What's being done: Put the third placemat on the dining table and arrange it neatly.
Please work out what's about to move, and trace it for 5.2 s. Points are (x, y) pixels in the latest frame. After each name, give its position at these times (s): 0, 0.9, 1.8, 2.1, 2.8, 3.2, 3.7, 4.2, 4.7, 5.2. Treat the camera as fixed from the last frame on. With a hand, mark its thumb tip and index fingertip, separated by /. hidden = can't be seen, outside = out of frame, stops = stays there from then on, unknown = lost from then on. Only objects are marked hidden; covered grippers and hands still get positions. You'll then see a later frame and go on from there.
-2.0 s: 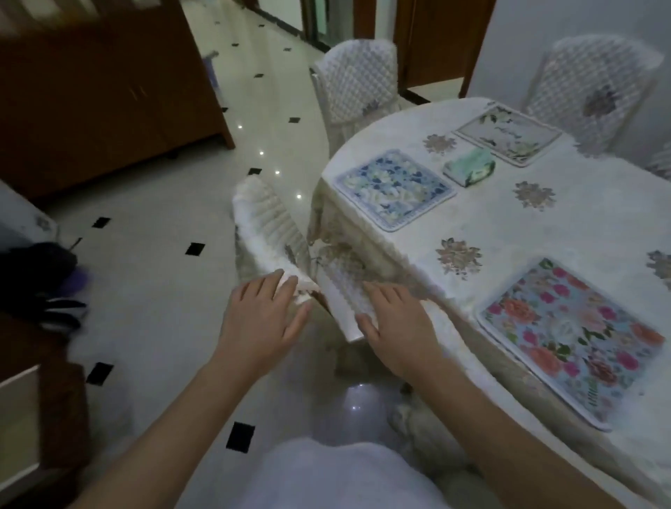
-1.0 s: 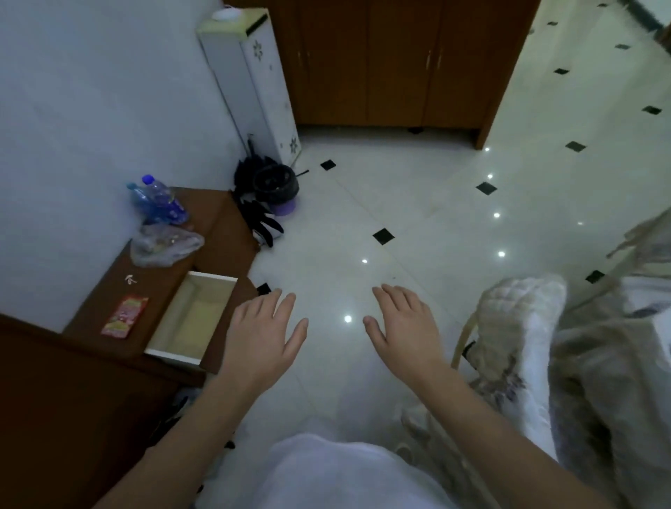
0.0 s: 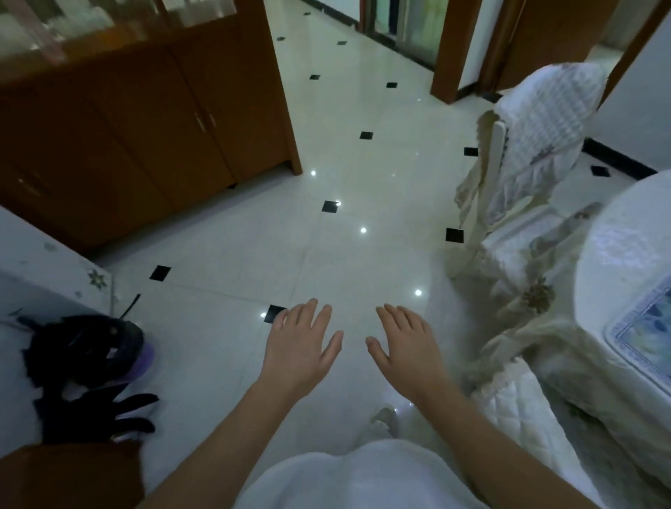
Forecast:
blue floral placemat: (648, 338) (648, 338) (648, 338) (648, 338) (648, 338) outside outside outside stops
left hand: (336, 332)/(323, 313) (423, 209)/(422, 204) (529, 184)/(526, 182) (594, 184)/(590, 188) outside outside outside outside outside outside
right hand: (371, 335)/(381, 307) (451, 228)/(469, 229) (559, 189)/(576, 194) (608, 217)/(634, 226) outside outside outside outside outside outside

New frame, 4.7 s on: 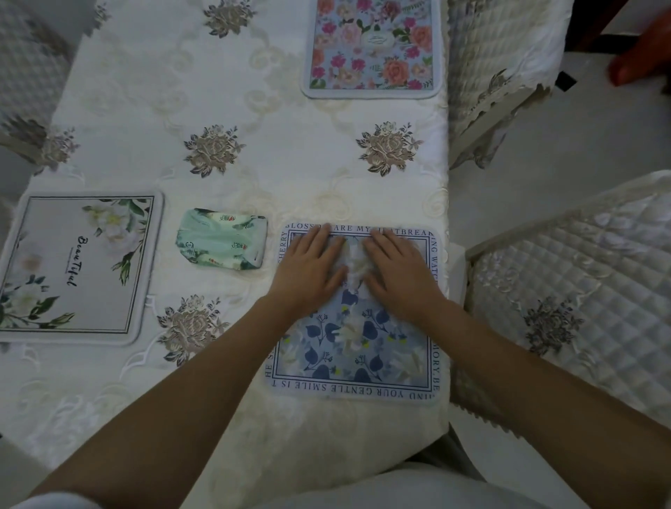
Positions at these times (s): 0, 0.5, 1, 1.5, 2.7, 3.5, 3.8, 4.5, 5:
blue floral placemat: (355, 309) (355, 308) (356, 312) (353, 321) (351, 327) (352, 315) (354, 307) (356, 306) (356, 314)
left hand: (344, 264)/(338, 234) (313, 265)/(305, 236) (309, 347)/(298, 310) (301, 420)/(292, 380) (307, 431)/(305, 389) (302, 317)/(292, 288) (317, 259)/(306, 235) (329, 261)/(322, 236) (299, 327)/(287, 297)
right hand: (367, 270)/(370, 237) (405, 269)/(412, 237) (410, 347)/(423, 306) (397, 415)/(407, 371) (376, 435)/(379, 391) (411, 321)/(424, 285) (408, 264)/(421, 233) (383, 264)/(385, 235) (413, 321)/(425, 286)

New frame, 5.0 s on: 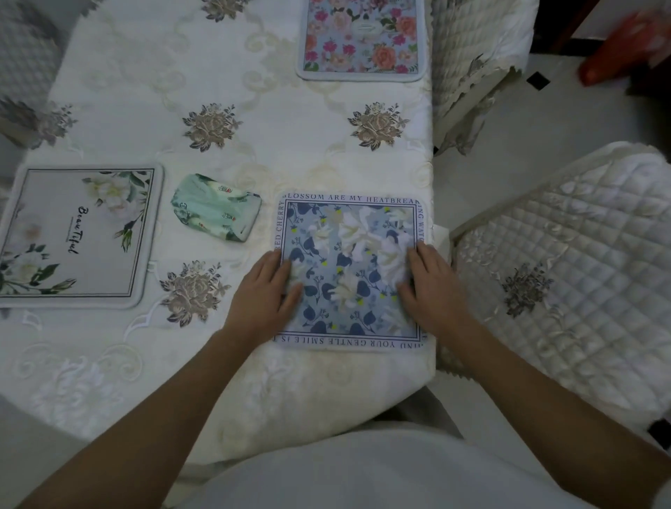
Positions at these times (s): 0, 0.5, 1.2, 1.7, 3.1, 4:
blue floral placemat: (351, 269) (346, 287) (345, 294) (347, 289) (430, 395) hidden
left hand: (298, 284)/(286, 261) (295, 366)/(283, 340) (285, 374)/(280, 341) (297, 327)/(288, 296) outside/(532, 472) outside
right hand: (403, 280)/(414, 249) (406, 375)/(414, 338) (404, 378)/(405, 344) (401, 341)/(411, 307) outside outside

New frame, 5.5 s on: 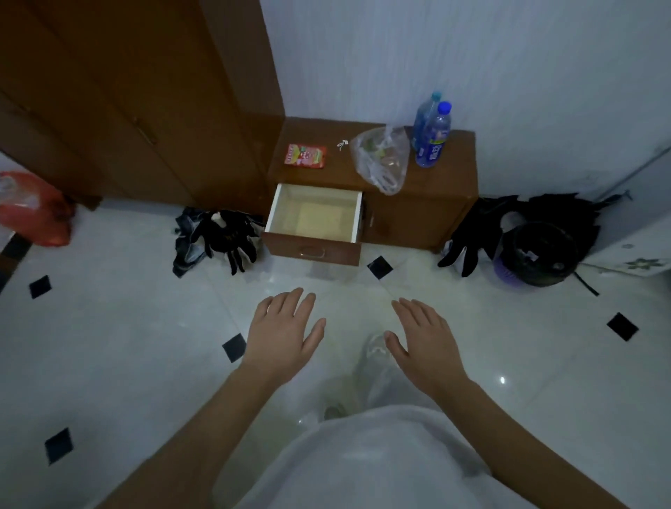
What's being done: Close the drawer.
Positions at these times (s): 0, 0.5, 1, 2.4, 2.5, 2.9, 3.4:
wooden drawer with metal handle: (315, 222) (315, 222) (315, 222) (319, 215) (320, 210) (320, 207) (324, 200)
left hand: (318, 321)/(305, 305) (280, 234)/(268, 234) (253, 215)/(251, 217) (285, 241)/(286, 230) (288, 237)/(289, 224) (290, 230)/(291, 217) (293, 212)/(290, 201)
right hand: (390, 331)/(397, 304) (326, 216)/(330, 203) (298, 219)/(309, 210) (312, 239)/(313, 233) (315, 232)/(315, 227) (317, 220)/(316, 219) (320, 205)/(320, 204)

